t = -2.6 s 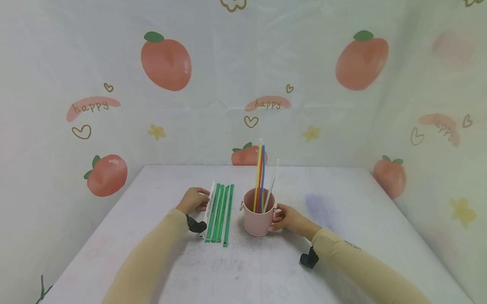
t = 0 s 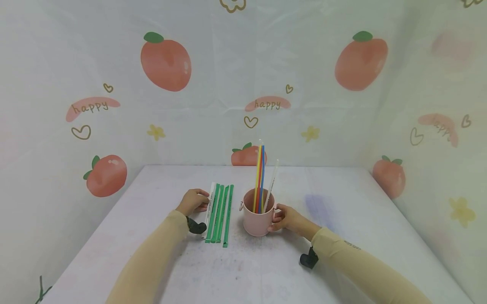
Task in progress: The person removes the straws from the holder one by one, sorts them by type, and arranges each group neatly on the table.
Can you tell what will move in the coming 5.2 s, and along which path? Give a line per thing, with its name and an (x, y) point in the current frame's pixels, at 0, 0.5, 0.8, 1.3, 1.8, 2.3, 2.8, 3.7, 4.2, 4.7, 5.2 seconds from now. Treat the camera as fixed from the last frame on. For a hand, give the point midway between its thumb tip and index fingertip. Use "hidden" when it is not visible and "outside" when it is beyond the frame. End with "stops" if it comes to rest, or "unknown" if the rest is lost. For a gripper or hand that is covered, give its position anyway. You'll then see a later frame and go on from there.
left hand: (206, 200) (205, 199) (204, 194) (215, 179) (243, 173) (259, 181) (266, 188) (269, 193) (270, 195) (269, 195) (266, 189)

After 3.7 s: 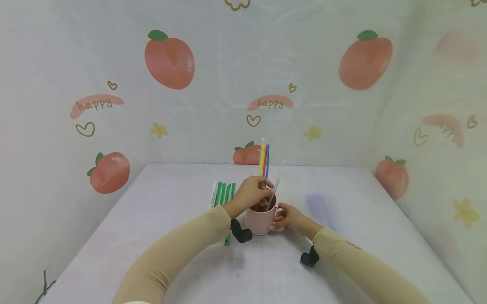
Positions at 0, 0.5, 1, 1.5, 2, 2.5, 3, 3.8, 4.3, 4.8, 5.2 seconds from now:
white paper-wrapped straw: (275, 187) (276, 186) (276, 186) (271, 184) (265, 178) (256, 174) (248, 168) (234, 162) (232, 168) (224, 175) (216, 185)
left hand: (271, 192) (272, 194) (271, 194) (268, 187) (261, 178) (253, 171) (245, 161) (228, 153) (227, 157) (220, 163) (213, 173)

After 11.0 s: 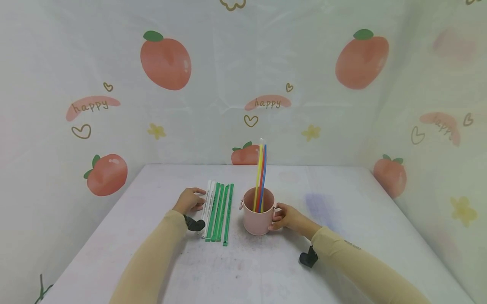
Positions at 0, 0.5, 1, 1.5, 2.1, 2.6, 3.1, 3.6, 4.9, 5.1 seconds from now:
left hand: (201, 199) (201, 199) (200, 193) (214, 178) (239, 173) (256, 180) (259, 182) (261, 184) (259, 185) (257, 185)

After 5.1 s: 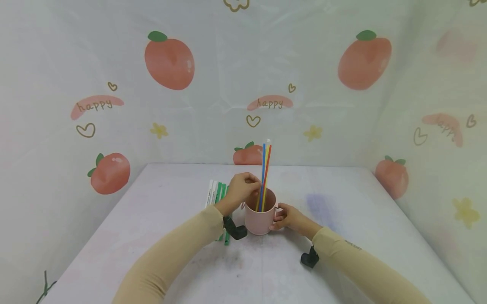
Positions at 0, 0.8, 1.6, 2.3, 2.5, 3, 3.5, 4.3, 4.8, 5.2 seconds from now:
blue straw: (263, 178) (259, 177) (259, 176) (258, 173) (256, 170) (243, 152) (228, 147) (210, 172) (202, 192) (200, 202)
left hand: (259, 184) (256, 181) (257, 180) (256, 175) (254, 170) (240, 148) (224, 140) (207, 167) (200, 186) (198, 196)

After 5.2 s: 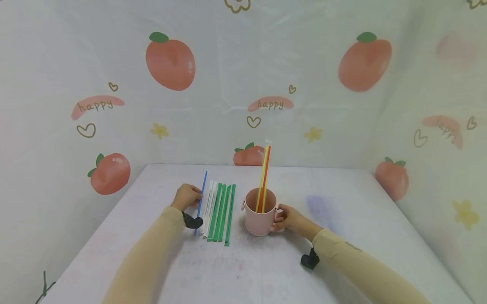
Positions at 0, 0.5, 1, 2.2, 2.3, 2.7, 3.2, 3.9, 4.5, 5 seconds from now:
left hand: (198, 197) (199, 201) (199, 202) (199, 202) (199, 202) (199, 201) (199, 201) (199, 201) (211, 175) (243, 172)

